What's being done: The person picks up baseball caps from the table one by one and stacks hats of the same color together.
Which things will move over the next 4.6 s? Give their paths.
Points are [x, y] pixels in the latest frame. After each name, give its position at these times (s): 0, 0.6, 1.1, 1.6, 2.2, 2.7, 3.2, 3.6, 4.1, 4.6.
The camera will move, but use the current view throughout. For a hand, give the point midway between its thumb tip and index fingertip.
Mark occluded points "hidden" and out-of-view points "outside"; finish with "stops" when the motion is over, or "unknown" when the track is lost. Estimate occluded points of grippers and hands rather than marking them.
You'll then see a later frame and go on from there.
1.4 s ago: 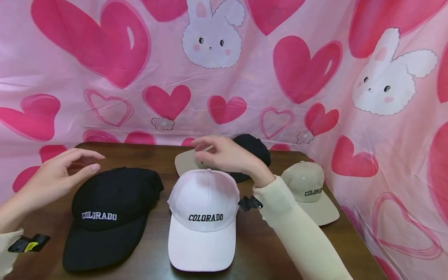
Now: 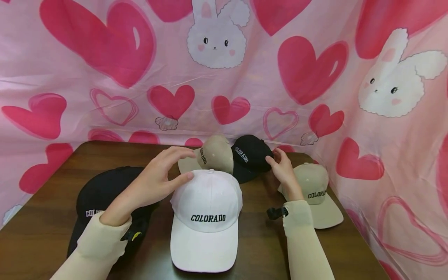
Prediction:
black Colorado baseball cap: [250, 156] [250, 159] [255, 160] [271, 148] [247, 153] [215, 184] [190, 212] [185, 217] [169, 212] [153, 202]
left hand: [193, 168] [198, 172] [198, 171] [192, 165] [179, 153] [176, 152] [177, 166] [165, 175] [144, 165] [127, 166]
right hand: [273, 152] [265, 156] [268, 155] [288, 140] [277, 138] [249, 156] [220, 177] [214, 181] [200, 178] [185, 175]

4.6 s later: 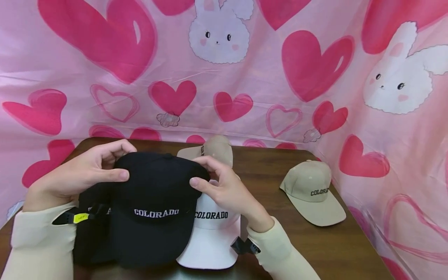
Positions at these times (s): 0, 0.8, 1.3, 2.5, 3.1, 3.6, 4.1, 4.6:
black Colorado baseball cap: [155, 207] [115, 194] [108, 195] [107, 206] [106, 206] [106, 207] [107, 206] [107, 203]
left hand: [129, 166] [92, 149] [89, 157] [91, 173] [90, 172] [95, 178] stops
right hand: [188, 176] [147, 158] [137, 164] [135, 177] [132, 181] [129, 188] [129, 188] [129, 184]

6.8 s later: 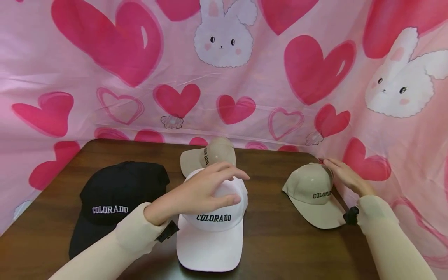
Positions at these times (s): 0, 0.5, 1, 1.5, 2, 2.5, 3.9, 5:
beige Colorado baseball cap: [314, 194] [312, 199] [307, 207] [302, 211] [301, 213] [295, 206] [286, 205] [286, 205]
left hand: [244, 191] [262, 199] [282, 200] [289, 183] [288, 192] [286, 179] [276, 178] [221, 138]
right hand: [325, 161] [321, 171] [320, 178] [317, 179] [317, 180] [313, 177] [301, 176] [250, 145]

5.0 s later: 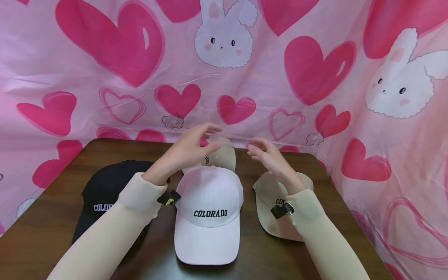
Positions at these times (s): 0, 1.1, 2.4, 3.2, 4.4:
beige Colorado baseball cap: [216, 156] [214, 154] [275, 146] [289, 189] [297, 200]
left hand: [221, 138] [194, 147] [211, 143] [266, 151] [285, 171]
right hand: [250, 144] [225, 157] [297, 126] [322, 161] [327, 172]

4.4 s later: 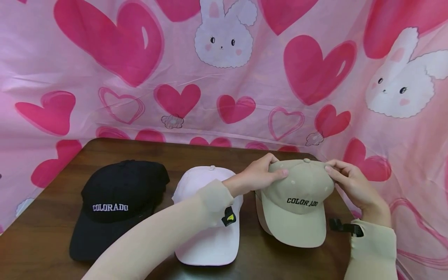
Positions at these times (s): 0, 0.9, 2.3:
beige Colorado baseball cap: [296, 200] [291, 207] [289, 207]
left hand: [285, 171] [280, 180] [276, 179]
right hand: [327, 171] [315, 184] [308, 181]

